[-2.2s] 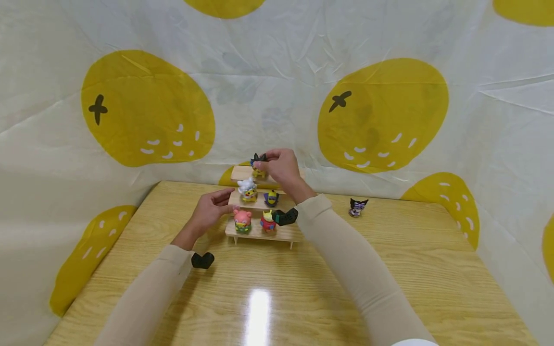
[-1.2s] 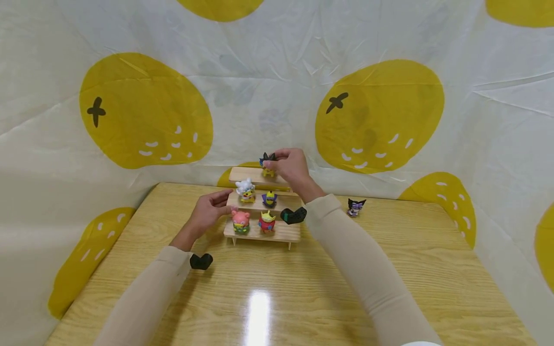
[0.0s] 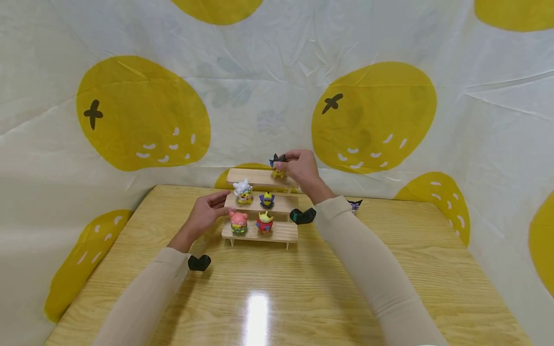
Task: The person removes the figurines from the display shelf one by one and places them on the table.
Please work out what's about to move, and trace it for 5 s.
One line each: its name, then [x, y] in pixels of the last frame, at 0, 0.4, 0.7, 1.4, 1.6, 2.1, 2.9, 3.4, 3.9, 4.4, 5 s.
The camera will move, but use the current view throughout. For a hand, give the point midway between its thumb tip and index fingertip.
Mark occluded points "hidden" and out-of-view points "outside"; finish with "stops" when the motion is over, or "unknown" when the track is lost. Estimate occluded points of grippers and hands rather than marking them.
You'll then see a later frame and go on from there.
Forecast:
yellow figurine with black and blue hood: [278, 166] [281, 166] [284, 166] [291, 165] [295, 165] [306, 166] [317, 170] [321, 173] [325, 176] [327, 179] [329, 183]
right hand: [281, 162] [285, 162] [287, 162] [296, 160] [299, 160] [310, 161] [323, 166] [328, 169] [331, 171] [333, 175] [335, 180]

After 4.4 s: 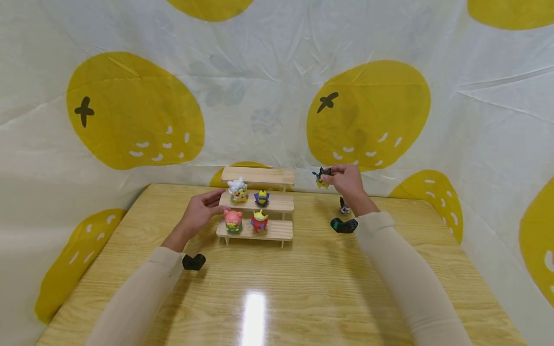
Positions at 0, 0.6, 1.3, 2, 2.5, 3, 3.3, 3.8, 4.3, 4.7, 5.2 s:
yellow figurine with black and blue hood: [322, 178] [324, 182] [325, 186] [325, 189] [325, 192] [325, 194] [324, 194] [323, 196] [323, 197] stops
right hand: [328, 174] [330, 179] [331, 183] [332, 186] [331, 188] [331, 189] [331, 191] [332, 192] [330, 194] stops

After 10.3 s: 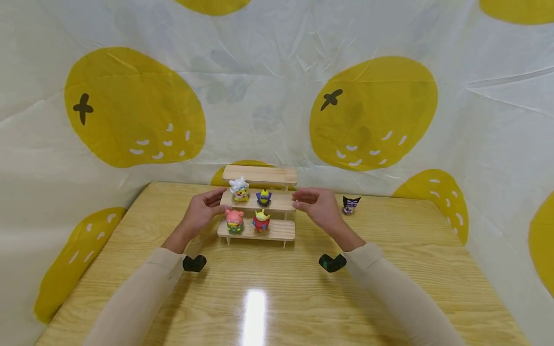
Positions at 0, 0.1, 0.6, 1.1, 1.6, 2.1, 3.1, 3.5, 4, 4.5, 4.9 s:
small yellow and purple figurine: [264, 197] [264, 197] [264, 197] [264, 197] [263, 197] [266, 197] [277, 198] [281, 198] [288, 199] [295, 199] [300, 199]
right hand: [299, 199] [296, 199] [284, 195] [268, 193] [264, 195] [267, 194] [279, 195] [284, 195] [291, 196] [298, 197] [303, 197]

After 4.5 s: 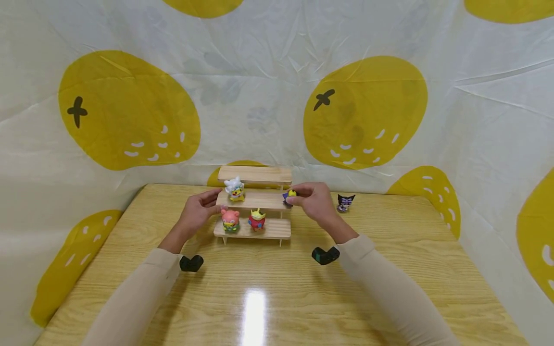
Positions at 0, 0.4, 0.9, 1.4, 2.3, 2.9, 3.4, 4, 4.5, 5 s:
small yellow and purple figurine: [290, 198] [295, 197] [301, 199] [307, 202] [316, 207] [322, 209] [327, 210] [333, 211] [337, 213] [340, 214]
right hand: [292, 195] [297, 195] [304, 197] [311, 200] [321, 205] [325, 208] [331, 208] [338, 209] [341, 211] [344, 212]

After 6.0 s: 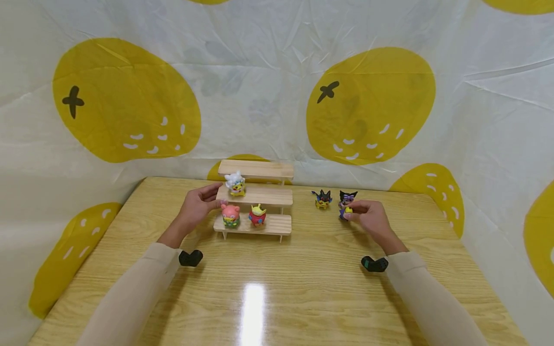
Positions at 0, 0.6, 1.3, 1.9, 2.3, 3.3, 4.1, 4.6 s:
right hand: [350, 211] [353, 212] [352, 213] [358, 208] [363, 197] [331, 191] [302, 187] [284, 185]

